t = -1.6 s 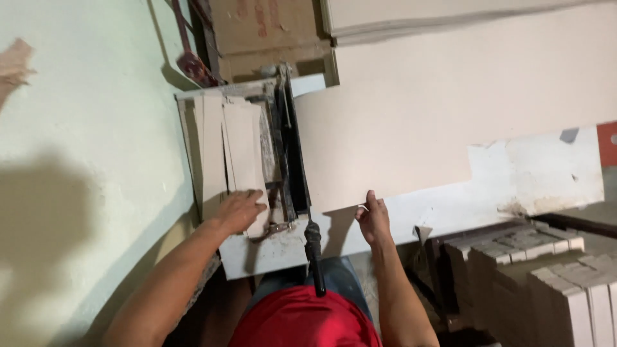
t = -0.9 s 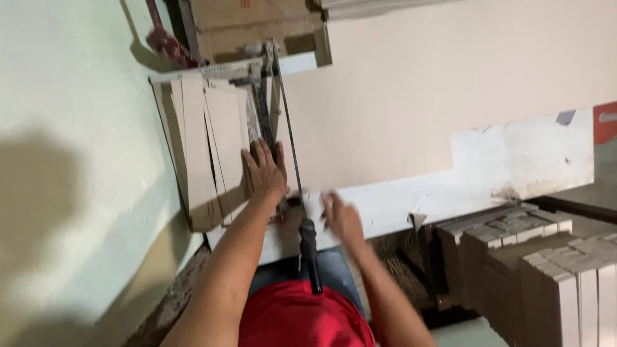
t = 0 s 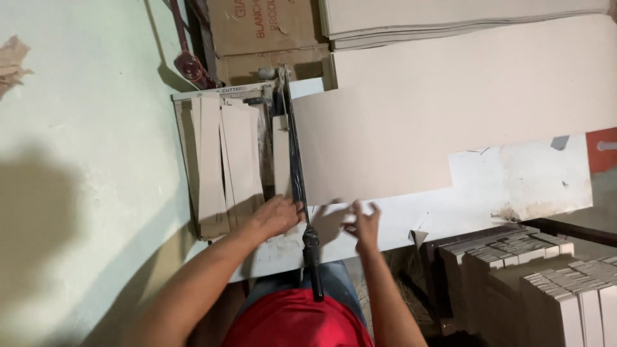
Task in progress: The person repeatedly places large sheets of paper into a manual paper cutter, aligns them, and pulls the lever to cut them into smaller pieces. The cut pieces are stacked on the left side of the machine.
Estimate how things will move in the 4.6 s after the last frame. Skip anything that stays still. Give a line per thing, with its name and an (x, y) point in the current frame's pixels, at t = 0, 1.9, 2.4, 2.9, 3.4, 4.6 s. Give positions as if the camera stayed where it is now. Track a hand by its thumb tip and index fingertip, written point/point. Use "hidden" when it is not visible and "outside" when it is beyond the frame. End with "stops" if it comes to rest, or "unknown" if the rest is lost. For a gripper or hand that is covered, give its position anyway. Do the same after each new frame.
beige cardboard sheet: (372, 140) (365, 139) (354, 143) (355, 147) (355, 147) (363, 155)
beige cardboard strip: hidden (256, 163) (241, 153) (241, 153) (241, 153) hidden
left hand: (293, 219)/(296, 210) (286, 217)/(280, 217) (292, 195)/(287, 163) (293, 198)/(287, 153) (292, 200)/(301, 166) (281, 200)/(280, 190)
right hand: (357, 199)/(368, 202) (363, 194)/(373, 201) (347, 199)/(344, 204) (295, 255)/(316, 217) (301, 248)/(317, 221) (373, 207)/(372, 213)

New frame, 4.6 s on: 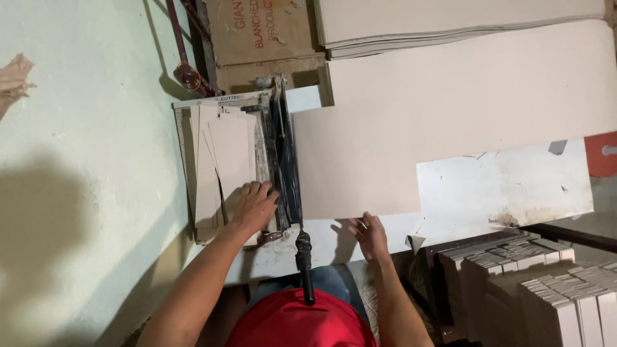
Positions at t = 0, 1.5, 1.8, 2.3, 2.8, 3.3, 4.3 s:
beige cardboard sheet: (356, 161) (338, 148) (338, 148) (338, 148) (345, 154) (330, 154) (331, 148)
paper cutter lever with black handle: (303, 234) (301, 232) (303, 222) (303, 235) (304, 236) (304, 236) (302, 231)
beige cardboard strip: hidden hidden (279, 151) (279, 151) (243, 174) (239, 159) (239, 159)
left hand: (276, 205)/(275, 195) (283, 198)/(279, 161) (286, 199)/(281, 160) (283, 202)/(291, 166) (259, 228)/(258, 230) (290, 200)/(282, 169) (294, 203)/(294, 193)
right hand: (366, 212)/(365, 218) (289, 262)/(309, 223) (300, 255)/(311, 227) (294, 259)/(311, 227) (352, 197)/(356, 204) (330, 205)/(329, 211) (306, 238)/(314, 226)

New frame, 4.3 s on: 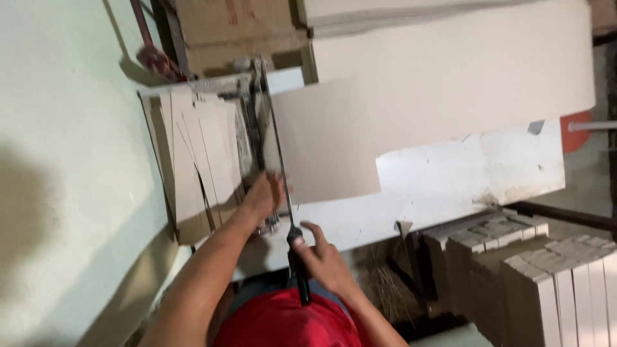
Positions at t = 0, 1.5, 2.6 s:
beige cardboard sheet: (326, 140) (326, 140) (312, 167)
beige cardboard strip: (271, 154) (221, 152) hidden
beige cardboard strip: hidden (268, 144) (225, 167)
left hand: (283, 198)/(282, 188) (277, 199)/(267, 154) (240, 222)/(250, 208)
right hand: (299, 237)/(307, 223) (288, 249)/(300, 222) (332, 211)/(332, 217)

